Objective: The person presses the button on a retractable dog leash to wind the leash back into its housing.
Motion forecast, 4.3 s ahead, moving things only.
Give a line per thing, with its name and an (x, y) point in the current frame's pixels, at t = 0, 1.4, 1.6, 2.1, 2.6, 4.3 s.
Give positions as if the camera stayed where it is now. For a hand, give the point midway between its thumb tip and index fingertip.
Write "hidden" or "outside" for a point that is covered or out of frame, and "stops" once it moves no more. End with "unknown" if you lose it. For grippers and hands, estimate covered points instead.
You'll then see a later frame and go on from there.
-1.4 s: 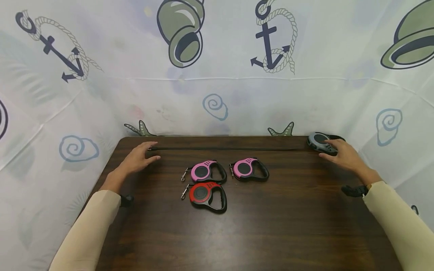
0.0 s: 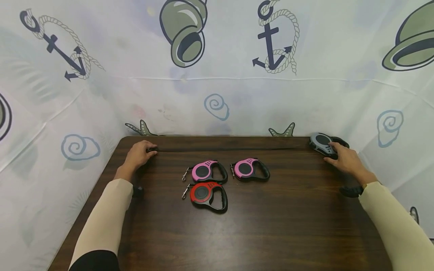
gray and black retractable dog leash: (325, 143) (326, 144) (327, 145) (328, 143) (331, 147) (339, 157)
left hand: (151, 149) (150, 150) (148, 148) (143, 147) (139, 149) (123, 162)
right hand: (321, 151) (323, 150) (323, 149) (325, 145) (328, 142) (343, 147)

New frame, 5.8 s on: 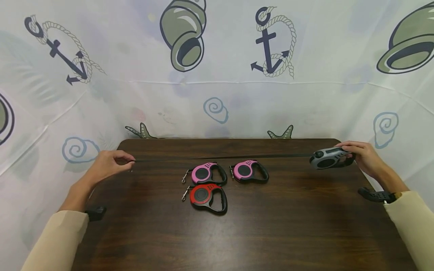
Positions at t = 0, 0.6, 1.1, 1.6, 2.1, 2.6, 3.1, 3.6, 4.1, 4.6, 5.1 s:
gray and black retractable dog leash: (330, 157) (323, 157) (318, 159) (312, 161) (308, 163) (301, 163) (296, 164) (291, 165) (286, 166) (281, 166) (277, 166)
left hand: (129, 163) (133, 162) (135, 162) (138, 162) (141, 161) (146, 162) (149, 162) (153, 161) (156, 162) (160, 163) (165, 163)

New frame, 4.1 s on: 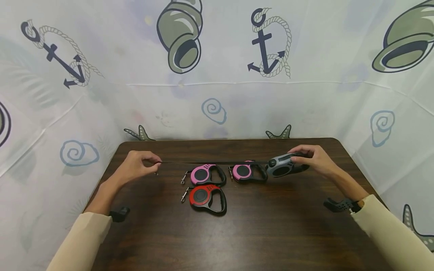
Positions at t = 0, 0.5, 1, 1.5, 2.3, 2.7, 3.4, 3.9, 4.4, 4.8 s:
gray and black retractable dog leash: (285, 165) (280, 165) (275, 165) (272, 166) (263, 168) (260, 168) (255, 169) (252, 171) (248, 172) (247, 174)
left hand: (154, 164) (159, 164) (164, 164) (170, 165) (182, 167) (185, 169) (192, 170) (201, 175) (208, 177) (215, 177)
right hand: (285, 156) (280, 156) (276, 157) (272, 157) (264, 159) (262, 159) (256, 160) (253, 162) (248, 164) (246, 165)

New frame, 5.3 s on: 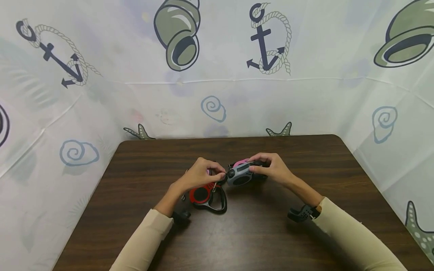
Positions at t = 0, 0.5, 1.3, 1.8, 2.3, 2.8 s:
gray and black retractable dog leash: (245, 173) (246, 173) (250, 175) (253, 184) (257, 191) (258, 194)
left hand: (219, 176) (221, 174) (229, 172) (233, 180) (238, 185) (239, 188)
right hand: (244, 164) (244, 164) (249, 163) (253, 172) (256, 177) (256, 182)

